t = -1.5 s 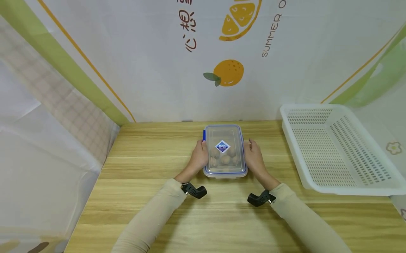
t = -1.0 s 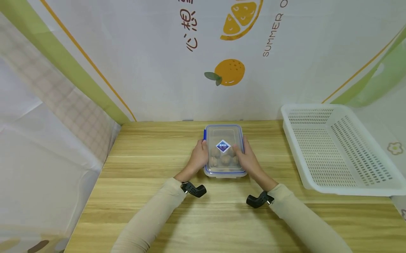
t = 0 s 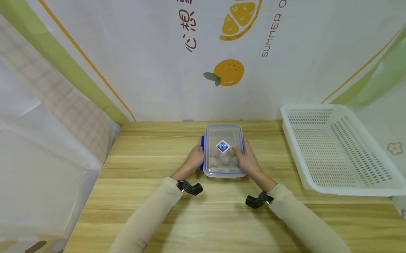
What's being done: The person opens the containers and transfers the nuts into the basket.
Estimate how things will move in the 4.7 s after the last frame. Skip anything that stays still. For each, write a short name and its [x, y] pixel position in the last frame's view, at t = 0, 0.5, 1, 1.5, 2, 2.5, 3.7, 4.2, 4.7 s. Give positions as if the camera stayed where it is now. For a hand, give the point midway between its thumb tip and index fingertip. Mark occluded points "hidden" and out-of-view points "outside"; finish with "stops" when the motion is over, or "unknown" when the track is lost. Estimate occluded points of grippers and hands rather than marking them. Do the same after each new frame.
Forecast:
clear plastic lid with blue seal: [225, 150] [224, 149] [224, 149] [225, 149] [225, 149] [225, 149] [226, 143] [229, 129] [227, 122]
left hand: [201, 147] [202, 147] [199, 145] [202, 146] [204, 149] [204, 149] [204, 138] [201, 128] [201, 121]
right hand: [238, 140] [237, 140] [237, 140] [239, 147] [239, 148] [239, 149] [240, 139] [247, 128] [246, 126]

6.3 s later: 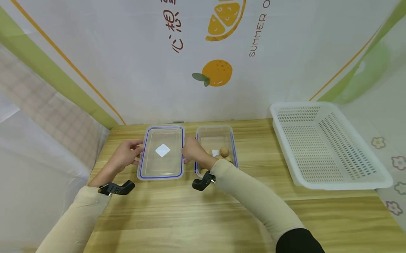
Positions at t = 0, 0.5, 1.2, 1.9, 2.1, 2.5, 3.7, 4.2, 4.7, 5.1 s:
clear plastic lid with blue seal: [162, 152] [159, 157] [161, 161] stops
walnut: [207, 154] [207, 154] [207, 154] [207, 154] [207, 154] [207, 154] [205, 151] [206, 141] [228, 125] [264, 111]
left hand: [141, 144] [139, 152] [141, 156] [150, 144] [164, 141] [189, 148] [195, 156] stops
right hand: [181, 149] [177, 159] [176, 162] [186, 138] [201, 135] [206, 139] [200, 151] [201, 140] [224, 123] [259, 108]

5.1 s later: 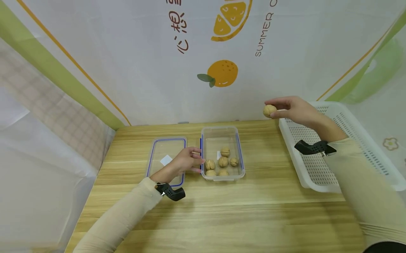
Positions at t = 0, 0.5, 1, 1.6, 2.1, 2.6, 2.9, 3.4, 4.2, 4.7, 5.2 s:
walnut: [270, 111] [296, 111] [296, 124] [290, 128] stops
right hand: [265, 108] [292, 109] [292, 123] [286, 127] [289, 123] [292, 113] [291, 113] [278, 118] [247, 129] [226, 136] [217, 141]

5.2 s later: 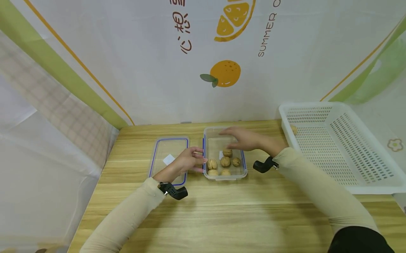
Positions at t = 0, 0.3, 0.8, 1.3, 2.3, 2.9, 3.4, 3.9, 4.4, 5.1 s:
walnut: [227, 153] [227, 153] [226, 152] [224, 152] [220, 148] [222, 143] [236, 130] [255, 119] [277, 111] [302, 111]
right hand: [219, 141] [216, 145] [218, 150] [219, 151] [214, 149] [216, 143] [229, 131] [249, 118] [271, 110] [295, 108]

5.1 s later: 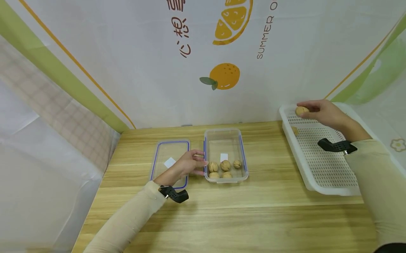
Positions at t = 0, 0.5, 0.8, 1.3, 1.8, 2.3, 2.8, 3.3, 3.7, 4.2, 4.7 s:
walnut: [302, 112] [308, 119] [309, 123] [310, 130] stops
right hand: [295, 109] [303, 117] [305, 121] [306, 128] [305, 130] [307, 120] [307, 115] [300, 115] [287, 117] [266, 124] [246, 132]

